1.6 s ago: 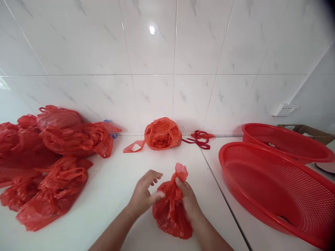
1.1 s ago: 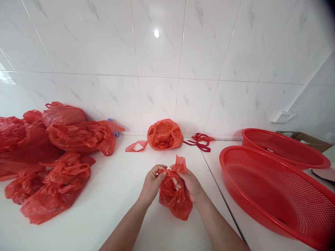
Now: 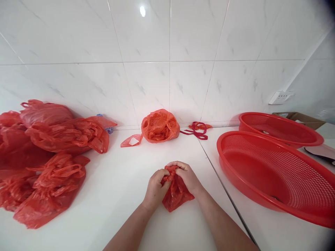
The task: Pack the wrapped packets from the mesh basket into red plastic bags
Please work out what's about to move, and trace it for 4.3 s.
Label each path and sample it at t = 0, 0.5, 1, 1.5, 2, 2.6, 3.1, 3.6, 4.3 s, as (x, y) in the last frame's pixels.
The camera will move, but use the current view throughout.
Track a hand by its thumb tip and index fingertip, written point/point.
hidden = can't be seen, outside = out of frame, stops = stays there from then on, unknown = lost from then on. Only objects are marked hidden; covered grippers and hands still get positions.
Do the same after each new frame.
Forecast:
filled red plastic bag: (176, 190) (178, 187) (182, 187) (188, 177) (185, 182) (18, 163) (53, 171) (56, 168) (56, 168)
left hand: (166, 181)/(170, 179) (167, 180)/(171, 179) (166, 180)/(172, 182) (181, 196)/(186, 202) (183, 196)/(183, 182) (30, 171)/(20, 170) (59, 178)/(43, 176) (150, 136)/(154, 131) (159, 129)/(159, 128)
right hand: (176, 170)/(169, 167) (180, 170)/(178, 158) (185, 160)/(186, 155) (192, 157)/(193, 154) (187, 159)/(186, 163) stops

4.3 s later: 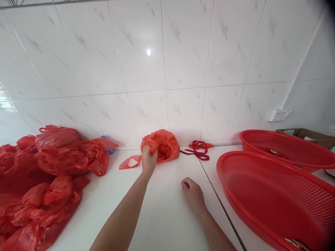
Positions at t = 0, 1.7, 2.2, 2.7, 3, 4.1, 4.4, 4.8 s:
thin red plastic bag: (151, 146) (165, 191) (153, 186) (156, 190) (159, 189) (160, 198) (162, 201) (171, 200)
left hand: (156, 150)/(156, 149) (162, 197)/(160, 194) (127, 183)/(127, 187) (133, 183)/(141, 182) (149, 192)/(152, 184) (130, 181)/(131, 182) (151, 200)/(150, 198) (155, 216)/(155, 212)
right hand: (184, 183)/(183, 188) (163, 201)/(160, 197) (174, 194)/(174, 200) (170, 194)/(171, 198) (159, 201)/(162, 184) unknown

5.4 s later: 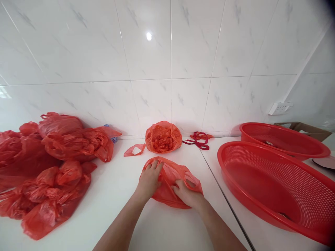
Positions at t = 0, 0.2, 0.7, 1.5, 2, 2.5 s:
thin red plastic bag: (171, 183) (170, 184) (174, 189) (174, 185) (174, 185) (178, 190)
left hand: (160, 183)/(166, 165) (161, 194)/(167, 172) (167, 192)/(173, 181) (169, 201)/(170, 178) (169, 194)/(171, 190) (162, 187)/(166, 184)
right hand: (178, 182)/(176, 183) (176, 178)/(175, 170) (184, 173)/(187, 161) (173, 184)/(173, 183) (175, 179)/(173, 173) (181, 180)/(181, 182)

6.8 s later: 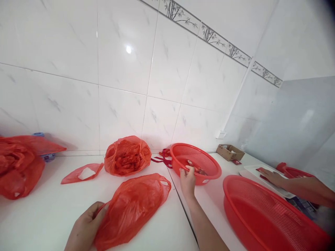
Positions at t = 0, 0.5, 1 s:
thin red plastic bag: (133, 209) (124, 212) (124, 212)
red mesh basket: (195, 163) (187, 187) (187, 187)
left hand: (111, 205)/(106, 215) (101, 205)/(102, 209) (102, 206)/(102, 208)
right hand: (183, 170)/(185, 167) (205, 246)/(207, 222) outside

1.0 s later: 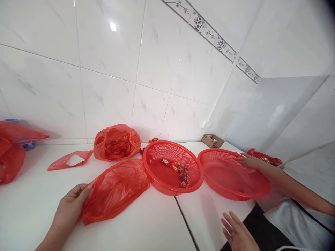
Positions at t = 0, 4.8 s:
bunch of wrapped packets: (178, 171) (198, 204)
right hand: (233, 219)/(231, 216) (196, 201)/(194, 197)

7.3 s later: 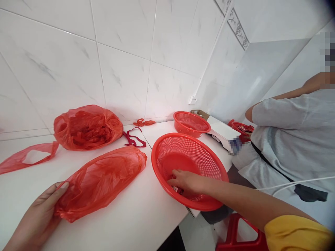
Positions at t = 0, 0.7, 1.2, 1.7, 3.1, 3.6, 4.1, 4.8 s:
thin red plastic bag: (101, 183) (101, 182) (101, 181) (106, 179) (103, 180) (101, 181) (104, 180) (94, 170)
bunch of wrapped packets: (179, 188) (186, 186) (179, 183) hidden (96, 179) (96, 179) (96, 179) (90, 179)
left hand: (73, 186)/(72, 185) (73, 188)/(72, 185) (73, 185)/(72, 185) (68, 185)/(69, 191) (65, 185)/(68, 190) (63, 186)/(67, 189) (62, 187)/(67, 188) (7, 174)/outside
right hand: (183, 197)/(169, 187) (196, 197)/(183, 181) (188, 188)/(180, 185) unknown

